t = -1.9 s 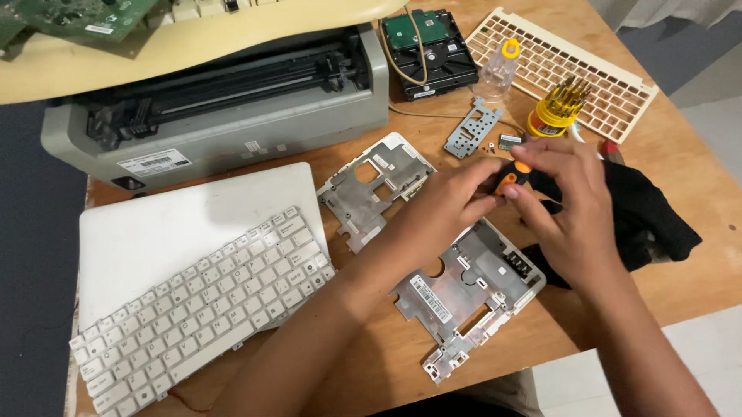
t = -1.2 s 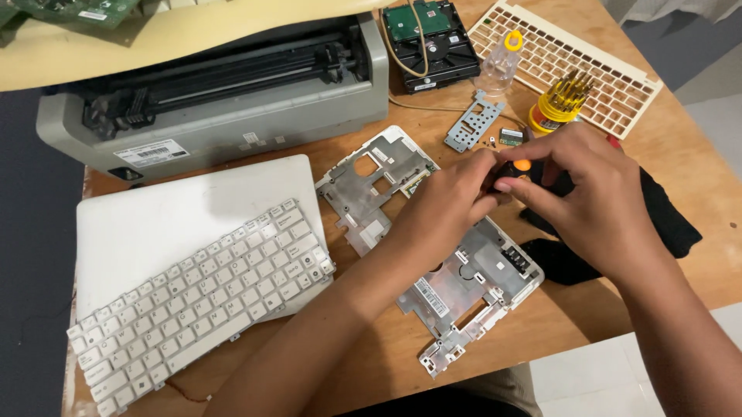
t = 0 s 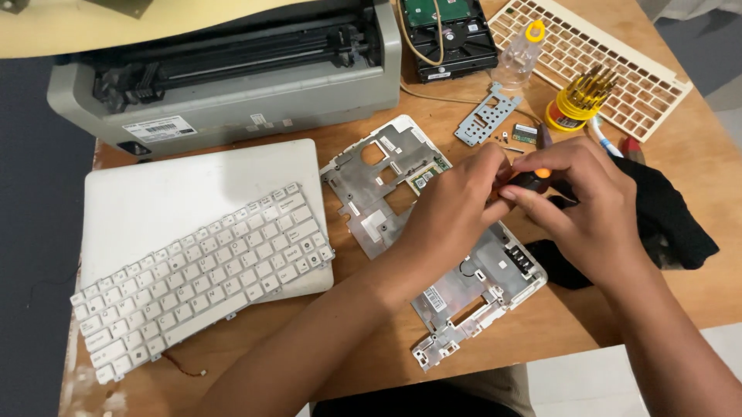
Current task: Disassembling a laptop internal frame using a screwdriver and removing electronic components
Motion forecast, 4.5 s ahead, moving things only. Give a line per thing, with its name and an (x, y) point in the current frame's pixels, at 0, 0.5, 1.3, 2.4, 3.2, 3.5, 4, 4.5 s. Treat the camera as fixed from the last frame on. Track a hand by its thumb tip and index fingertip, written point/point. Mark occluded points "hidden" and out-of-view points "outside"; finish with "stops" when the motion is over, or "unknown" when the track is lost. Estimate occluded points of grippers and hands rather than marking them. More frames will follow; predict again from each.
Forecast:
orange and black screwdriver: (529, 182) (520, 180) hidden (496, 193) (500, 193) hidden hidden hidden
left hand: (512, 199)/(497, 179) (518, 201)/(489, 184) (450, 210)/(469, 189) (454, 205)/(473, 179) (454, 207)/(470, 184) (452, 206)/(472, 185) (457, 206)/(462, 185) (455, 207)/(454, 186)
right hand: (506, 192)/(525, 166) (520, 202)/(531, 156) (507, 235)/(498, 215) (511, 187)/(488, 188) (504, 197)/(487, 196) (497, 197)/(475, 179) (480, 188)/(496, 194) (500, 189)/(499, 200)

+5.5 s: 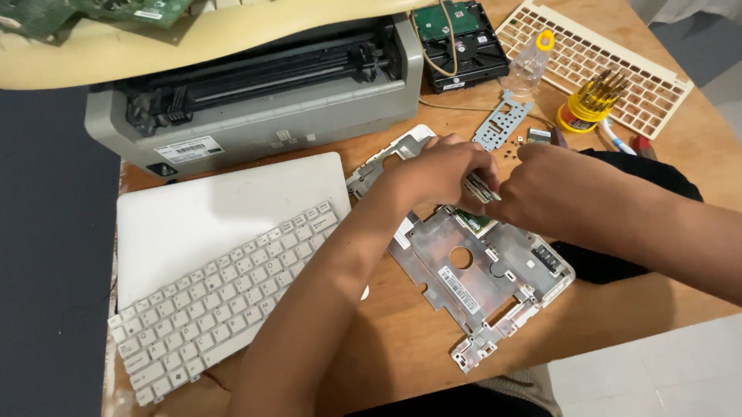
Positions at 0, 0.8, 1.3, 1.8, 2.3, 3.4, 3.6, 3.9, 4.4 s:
orange and black screwdriver: hidden (614, 145) (570, 160) (564, 164) (555, 169) (563, 166) (562, 171) (556, 173) (549, 174)
left hand: (482, 214)/(495, 195) (565, 199)/(577, 167) (502, 233)/(497, 183) (502, 230)/(497, 182) (503, 231)/(497, 184) (551, 191)/(553, 170) (537, 196)/(546, 177) (544, 196)/(553, 173) (540, 198)/(541, 174)
right hand: (540, 191)/(495, 205) (585, 169)/(600, 122) (537, 186)/(597, 137) (535, 181)/(596, 144) (526, 193)/(581, 148) (548, 187)/(583, 147) (545, 188)/(586, 156) (538, 190)/(574, 156) (533, 192)/(563, 158)

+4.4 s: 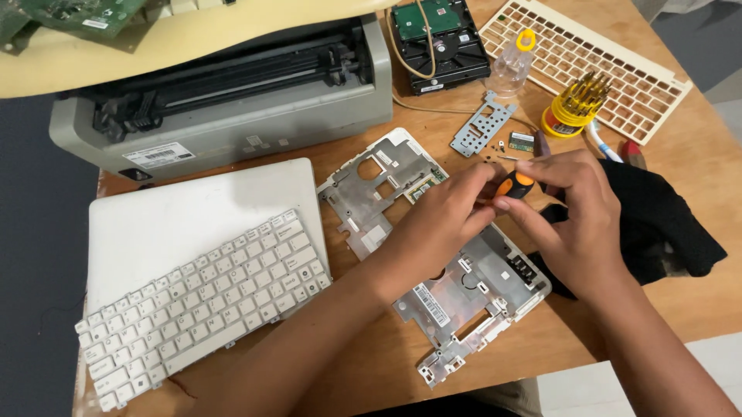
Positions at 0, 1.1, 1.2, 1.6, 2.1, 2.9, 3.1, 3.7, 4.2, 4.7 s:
orange and black screwdriver: (514, 185) (532, 168) (535, 166) (538, 172) (539, 170) outside outside (719, 158) (579, 188) (580, 181)
silver laptop internal frame: (436, 254) (434, 249) (434, 248) (435, 246) (436, 247) (475, 239) (561, 180) hidden hidden hidden
metal screwdriver bit: hidden (483, 210) (484, 209) (485, 210) (486, 208) outside (729, 120) (614, 112) (482, 103) (481, 95)
left hand: (504, 210)/(506, 185) (450, 236)/(469, 201) (450, 237)/(468, 204) (450, 237)/(466, 205) (453, 237)/(472, 209) (498, 204)/(496, 174) (530, 129)/(526, 97) (468, 100)/(478, 60) (443, 98)/outside (447, 100)/outside
right hand: (498, 203)/(528, 169) (525, 191)/(559, 139) (525, 188)/(565, 140) (522, 195)/(574, 145) (524, 194)/(573, 144) outside outside outside (548, 182)/(589, 155) (548, 177)/(590, 149)

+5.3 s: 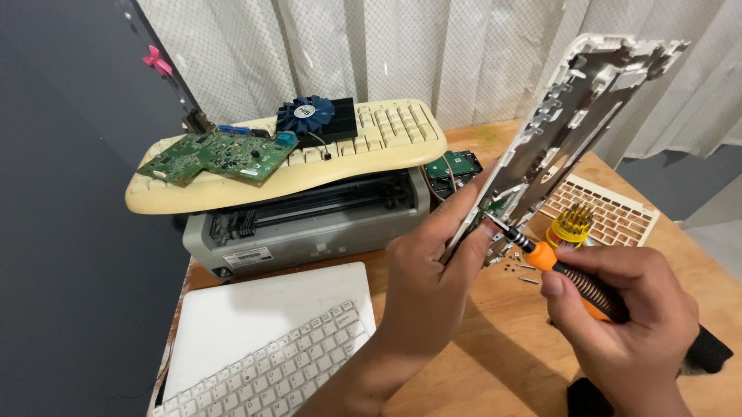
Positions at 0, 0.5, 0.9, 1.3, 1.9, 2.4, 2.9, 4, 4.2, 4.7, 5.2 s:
orange and black screwdriver: (573, 278) (574, 284) (577, 279) (572, 277) (562, 281) (556, 282) (542, 280) (538, 264) (534, 265) (536, 281) (552, 270)
silver laptop internal frame: (548, 162) (533, 164) (526, 165) (521, 167) (518, 173) (517, 174) (519, 176) (516, 183) (521, 181) (526, 176) (527, 179)
metal screwdriver bit: (499, 222) (501, 224) (499, 223) (496, 220) (494, 221) (495, 222) (499, 227) (503, 228) (502, 230) (503, 232) (509, 233)
left hand: (488, 224)/(496, 169) (489, 223)/(497, 170) (486, 222)/(495, 170) (483, 220)/(493, 170) (479, 222)/(493, 176) (479, 219)/(485, 182) (480, 216)/(497, 183) (474, 222)/(495, 186) (471, 221)/(497, 188) (478, 222)/(501, 186) (482, 227)/(504, 190)
right hand: (550, 273)/(571, 257) (542, 286)/(577, 256) (550, 275)/(570, 247) (544, 275)/(567, 246) (539, 282)/(566, 254) (539, 278)/(552, 257) (552, 264)/(531, 274) (536, 273)/(524, 263) (541, 267)/(508, 267) (542, 260)/(506, 287) (538, 282)/(545, 249)

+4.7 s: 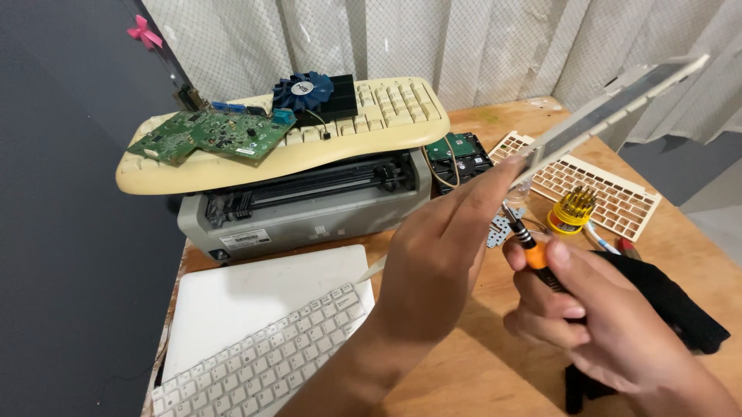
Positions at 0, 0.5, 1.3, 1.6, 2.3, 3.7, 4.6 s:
orange and black screwdriver: (543, 265) (558, 254) hidden hidden (656, 257) (642, 275) (598, 243)
silver laptop internal frame: (543, 153) (545, 156) (564, 285) (524, 367) (495, 338) stops
metal screwdriver bit: (509, 214) (514, 216) hidden hidden (576, 232) hidden hidden
left hand: (485, 203)/(512, 164) (490, 209)/(516, 169) (497, 226)/(505, 203) (508, 306)/(500, 314) (580, 244)/(562, 232) (526, 253)/(522, 250) (540, 257)/(541, 245)
right hand: (549, 243)/(511, 272) (543, 266)/(552, 232) outside outside (640, 269)/(639, 241) (624, 280)/(629, 260) (606, 250)/(616, 228)

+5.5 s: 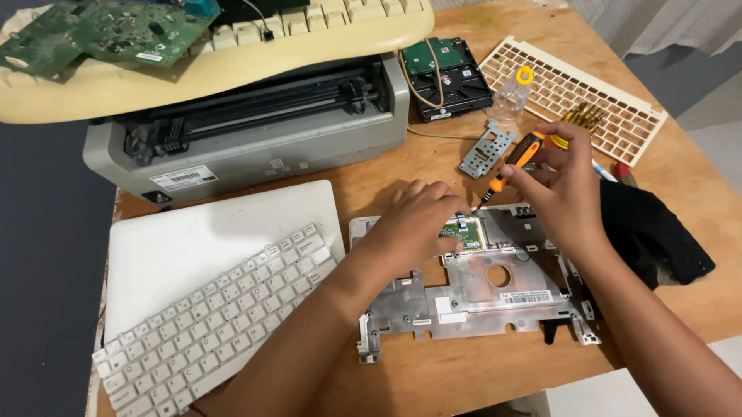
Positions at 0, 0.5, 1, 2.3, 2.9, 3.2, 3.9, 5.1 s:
orange and black screwdriver: (515, 161) (497, 169) (500, 173) (500, 179) (499, 175) (499, 176) outside outside
left hand: (460, 246)/(464, 214) (458, 248)/(465, 215) (459, 248)/(468, 213) (460, 248)/(465, 215) (461, 248)/(467, 212) (469, 223)/(471, 188) (520, 194)/(519, 195) (586, 125)/(580, 117)
right hand: (504, 170)/(540, 127) (483, 197)/(511, 146) (492, 195)/(520, 147) (484, 201)/(515, 154) (497, 191)/(511, 151) (497, 193)/(508, 153) outside outside

